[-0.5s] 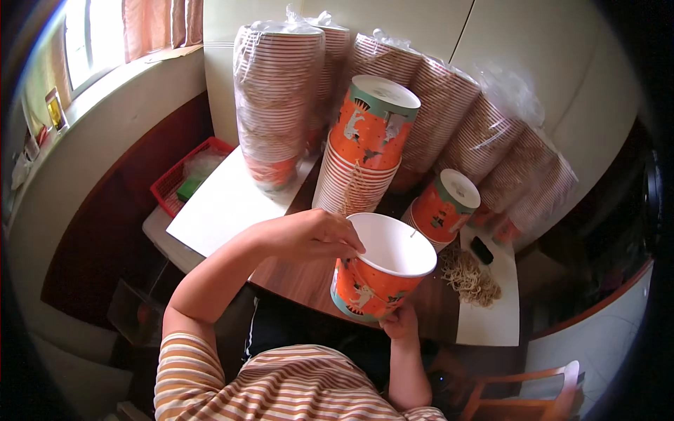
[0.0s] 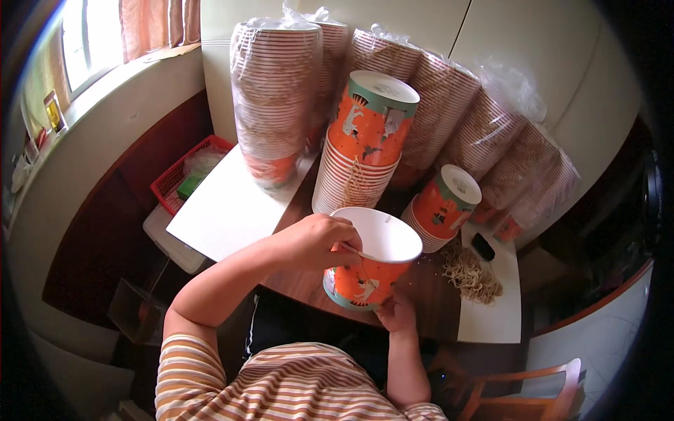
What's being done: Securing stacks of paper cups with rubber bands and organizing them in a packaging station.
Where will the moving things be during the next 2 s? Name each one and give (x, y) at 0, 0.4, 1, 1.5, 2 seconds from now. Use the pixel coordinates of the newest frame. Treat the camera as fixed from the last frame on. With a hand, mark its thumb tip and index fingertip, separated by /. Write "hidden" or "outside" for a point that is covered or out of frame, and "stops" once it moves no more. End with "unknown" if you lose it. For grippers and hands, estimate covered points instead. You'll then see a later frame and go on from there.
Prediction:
orange and green paper bucket with white inside: (370, 260) (355, 251) (347, 243) stops
left hand: (354, 263)/(357, 252) (352, 272)/(350, 264) (342, 281)/(350, 274) stops
right hand: (391, 282)/(387, 275) (367, 287)/(378, 281) (346, 286)/(352, 285) stops

